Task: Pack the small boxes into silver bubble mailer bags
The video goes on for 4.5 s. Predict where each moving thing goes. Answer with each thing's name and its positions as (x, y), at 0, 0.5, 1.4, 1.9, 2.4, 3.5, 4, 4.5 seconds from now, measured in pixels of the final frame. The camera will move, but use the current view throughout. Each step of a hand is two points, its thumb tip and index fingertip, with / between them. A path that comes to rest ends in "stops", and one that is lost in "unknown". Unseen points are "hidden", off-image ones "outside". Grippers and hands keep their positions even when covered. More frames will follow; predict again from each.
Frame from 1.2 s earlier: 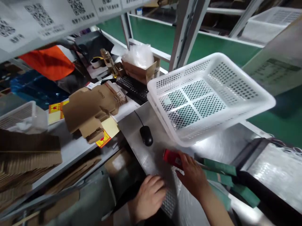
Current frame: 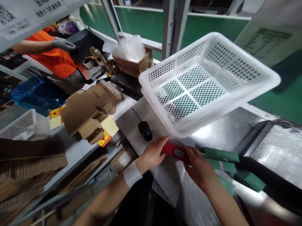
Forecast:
red box with label: (176, 153) (177, 152) (183, 147) (222, 136) stops
pair of small green boxes: (221, 160) (221, 160) (221, 160) (221, 160) (206, 156) (184, 151) (188, 154) (186, 152)
small green box: (226, 185) (226, 185) (226, 185) (226, 185) (226, 185) (226, 185) (221, 185) (204, 175)
left hand: (162, 153)/(169, 136) (165, 159)/(169, 133) (175, 192)/(174, 181) (174, 191)/(175, 179) (180, 186)/(180, 176) (172, 156)/(174, 140) (179, 160)/(189, 139) (173, 156)/(180, 140)
right hand: (189, 162)/(183, 147) (185, 161)/(185, 144) (192, 150)/(183, 141) (225, 160)/(217, 141) (209, 163)/(206, 147) (190, 168)/(197, 159) (229, 194)/(226, 180) unknown

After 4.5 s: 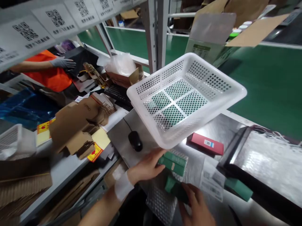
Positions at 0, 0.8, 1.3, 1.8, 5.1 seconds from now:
pair of small green boxes: (173, 163) (173, 162) (175, 163) (175, 161) (167, 172)
small green box: (192, 187) (168, 174) (172, 177) (171, 166) (158, 188)
small green box: (238, 189) (238, 189) (238, 189) (205, 184) (183, 189)
left hand: (163, 167)/(169, 150) (158, 175)/(160, 160) (164, 187)/(169, 166) (165, 167)/(171, 158) (152, 210)/(151, 166)

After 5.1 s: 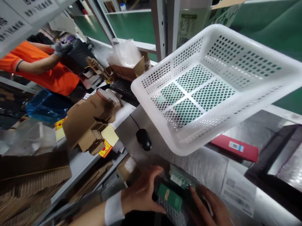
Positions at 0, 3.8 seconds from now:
pair of small green boxes: (181, 180) (192, 163)
small green box: (170, 196) (191, 178)
small green box: (201, 200) (189, 201)
left hand: (163, 214)/(161, 169) (179, 158)/(187, 150)
right hand: (193, 205)/(192, 191) (206, 198)/(203, 183)

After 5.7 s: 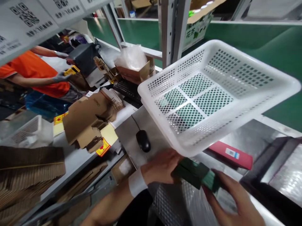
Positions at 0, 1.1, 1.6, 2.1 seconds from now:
small green box: (187, 176) (192, 180) (187, 175) (186, 176)
small green box: (210, 180) (202, 169) (221, 177) (201, 170)
left hand: (185, 185)/(191, 152) (194, 177)/(192, 155) (191, 198)/(184, 146) (190, 192)/(183, 149)
right hand: (207, 186)/(210, 171) (200, 173)/(199, 159) (216, 181)/(219, 171) (210, 184)/(204, 163)

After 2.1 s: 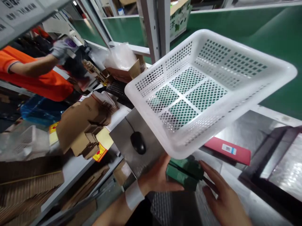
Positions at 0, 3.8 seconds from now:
pair of small green boxes: (187, 166) (185, 175)
small green box: (181, 177) (180, 194)
left hand: (185, 193)/(177, 148) (166, 162)/(172, 155)
right hand: (207, 182)/(199, 161) (217, 182)/(211, 168)

